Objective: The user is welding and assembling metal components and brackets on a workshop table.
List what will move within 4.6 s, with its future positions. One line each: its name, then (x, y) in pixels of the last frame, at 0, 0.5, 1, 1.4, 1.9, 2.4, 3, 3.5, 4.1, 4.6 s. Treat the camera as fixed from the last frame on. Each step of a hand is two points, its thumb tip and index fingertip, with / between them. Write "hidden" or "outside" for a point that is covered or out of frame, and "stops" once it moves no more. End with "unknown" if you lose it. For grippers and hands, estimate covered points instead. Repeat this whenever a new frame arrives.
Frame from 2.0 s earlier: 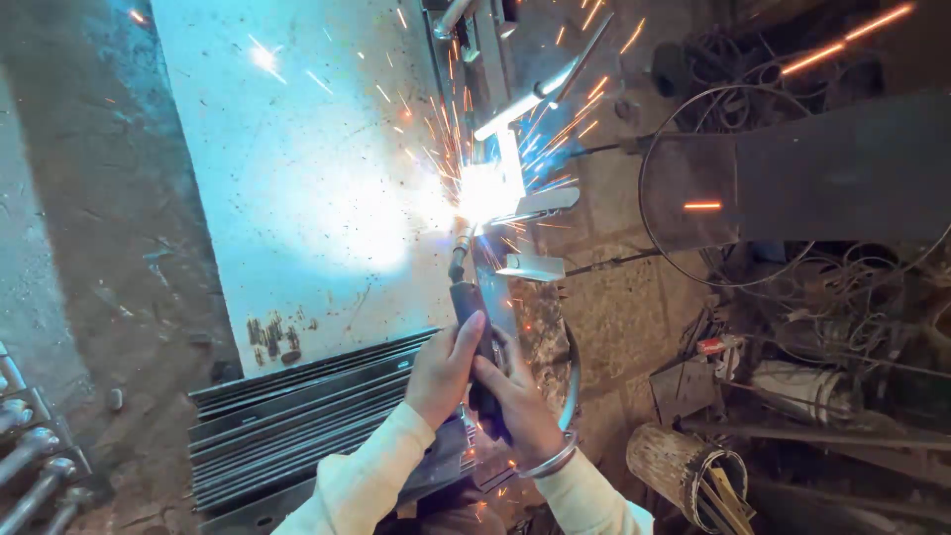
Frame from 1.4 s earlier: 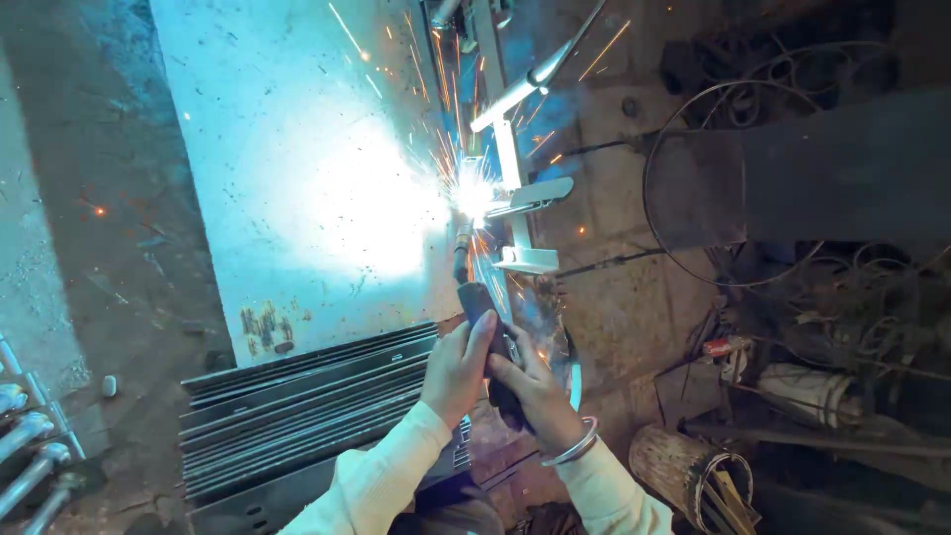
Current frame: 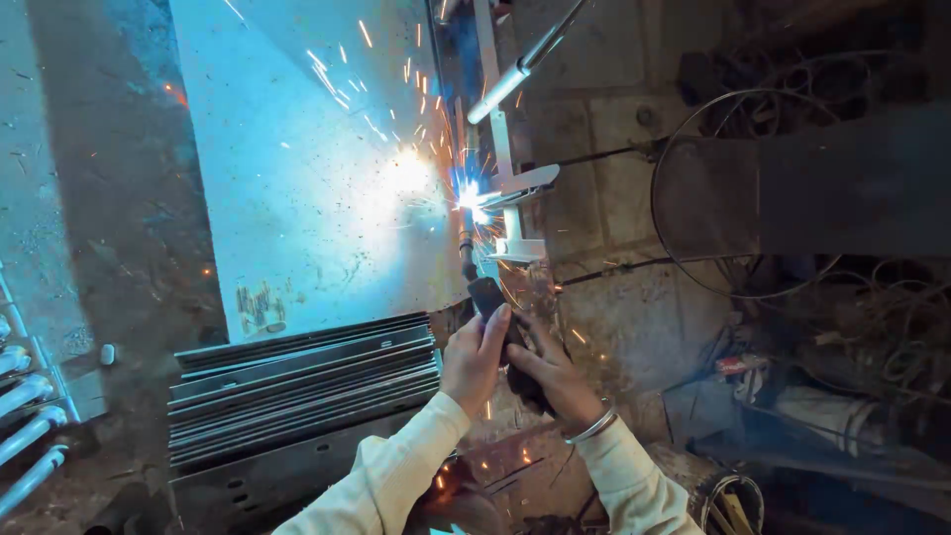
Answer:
black welding torch: (487, 300) (492, 298) (495, 298) (495, 299) (498, 300) (497, 299) (499, 299) (502, 300) (517, 325) (614, 326)
left hand: (502, 311)/(500, 332) (512, 311)/(504, 334) (517, 312)/(510, 337) (518, 313)/(511, 336) (521, 313)/(515, 332) (517, 313)/(515, 334) (523, 312)/(524, 332) (524, 314)/(521, 331) (536, 338)/(529, 346) (596, 348)/(567, 362)
right hand: (513, 351)/(510, 316) (523, 349)/(516, 314) (526, 349)/(518, 316) (529, 349)/(518, 315) (531, 349)/(524, 313) (529, 347)/(518, 316) (532, 347)/(520, 317) (534, 350)/(522, 317) (551, 377)/(545, 330) (621, 362)/(605, 344)

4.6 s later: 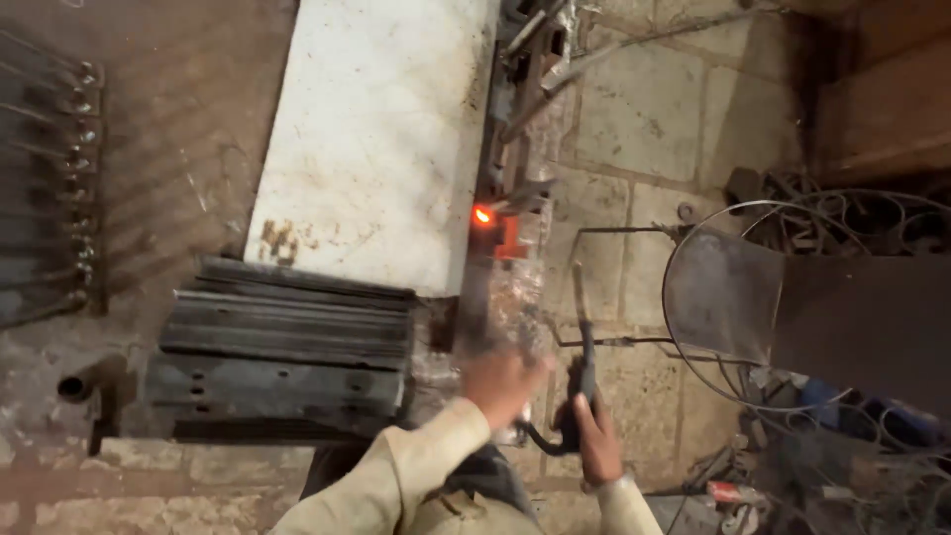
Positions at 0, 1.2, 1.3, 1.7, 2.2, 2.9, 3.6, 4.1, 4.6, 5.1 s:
black welding torch: (582, 364) (540, 293) stops
left hand: (553, 366)/(526, 378) (547, 298)/(506, 323) (545, 296)/(506, 323) (552, 305)/(506, 325) (546, 305)/(502, 328) (542, 298)/(517, 310) (542, 299)/(515, 304) (545, 294)/(511, 313) (544, 297)/(503, 320) (549, 303)/(504, 322)
right hand: (579, 399)/(571, 381) (548, 307)/(542, 323) (547, 307)/(542, 322) (553, 311)/(541, 322) (548, 312)/(541, 328) (543, 305)/(533, 317) (545, 304)/(535, 316) (545, 304)/(534, 316) (547, 303)/(534, 310) (551, 309)/(537, 316)

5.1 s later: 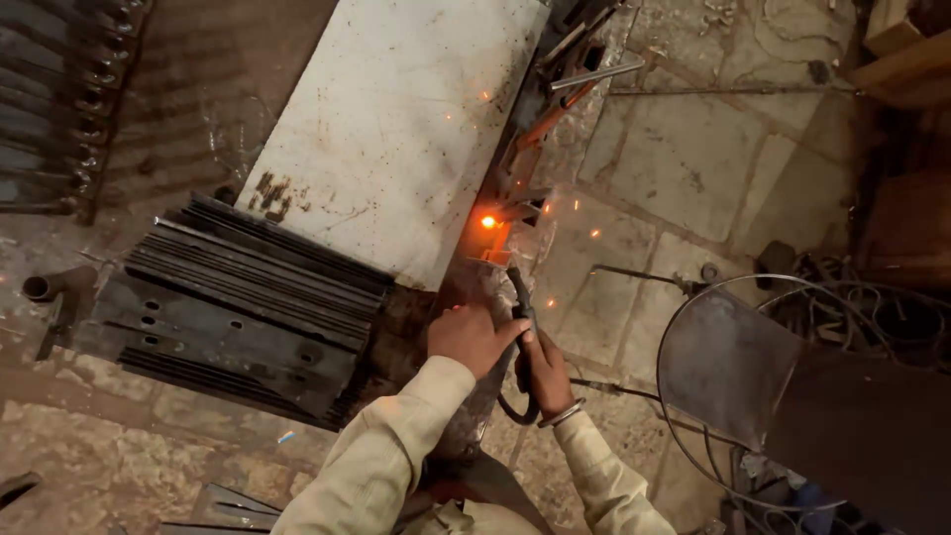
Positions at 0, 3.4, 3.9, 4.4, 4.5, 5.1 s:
black welding torch: (523, 311) hidden hidden outside outside (501, 16)

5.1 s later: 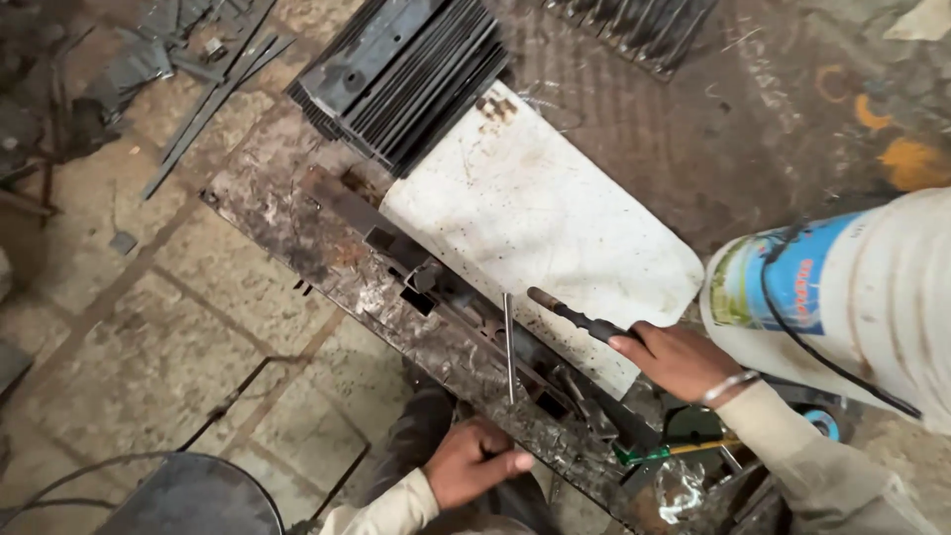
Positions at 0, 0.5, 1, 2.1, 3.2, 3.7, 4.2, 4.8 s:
black welding torch: (602, 330) (535, 323) (527, 308) stops
left hand: (529, 459)/(492, 468) (552, 494)/(525, 500) (549, 510)/(550, 509) (503, 384)/(504, 397) (511, 391)/(515, 394) (509, 392)/(509, 402) (506, 389)/(506, 406) (509, 386)/(505, 412)
right hand: (615, 340)/(642, 350) (548, 339)/(564, 318) (534, 323)/(548, 301) (539, 329)/(551, 293) (540, 323)/(556, 301) stops

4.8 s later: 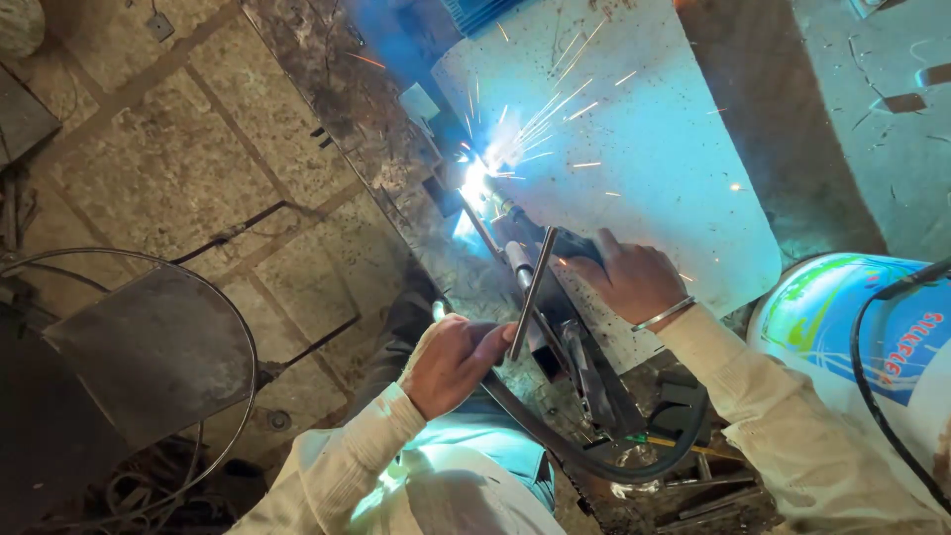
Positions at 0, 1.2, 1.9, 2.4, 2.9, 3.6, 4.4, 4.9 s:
black welding torch: (568, 245) (755, 273) outside outside (677, 377) outside (679, 494) outside
left hand: (511, 330)/(497, 353) (498, 358)/(471, 371) (479, 498)/(494, 465) (433, 381)/(440, 356) (343, 294)/(354, 281) (398, 240)/(390, 235) (346, 256)/(341, 248) (361, 255)/(347, 245)
right hand: (574, 263)/(605, 249) (764, 314)/(755, 286) unknown

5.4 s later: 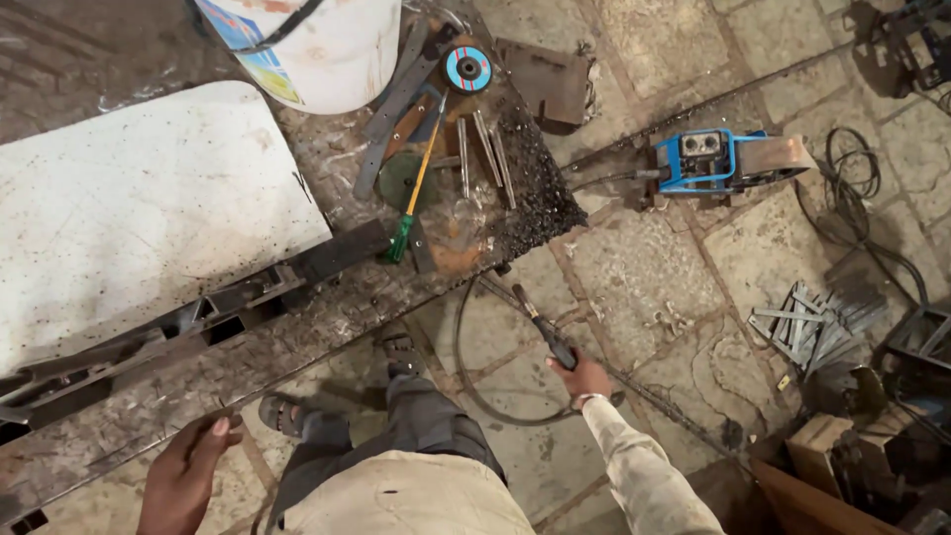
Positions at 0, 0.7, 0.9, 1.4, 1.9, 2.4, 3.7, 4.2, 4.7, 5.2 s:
black welding torch: (554, 339) (523, 288) (504, 311) stops
screw clamp with T-handle: outside outside outside outside outside (31, 365) stops
short steel channel piece: outside outside outside outside outside outside outside outside outside (122, 425)
short steel channel piece: (247, 300) (247, 300) (247, 300) (247, 300) (247, 300) (247, 300) (247, 300) (223, 288) (393, 245) (349, 300)
left hand: (221, 423)/(226, 418) (201, 458)/(209, 445) (102, 503)/(109, 483) outside outside outside outside outside outside (78, 439)/(101, 430)
right hand: (546, 360)/(567, 348) (513, 295)/(528, 288) (426, 316)/(442, 289) outside outside (307, 333)/(308, 316) (223, 357)/(245, 324) (177, 311)/(190, 271) (337, 257)/(354, 248) (348, 288)/(353, 290)

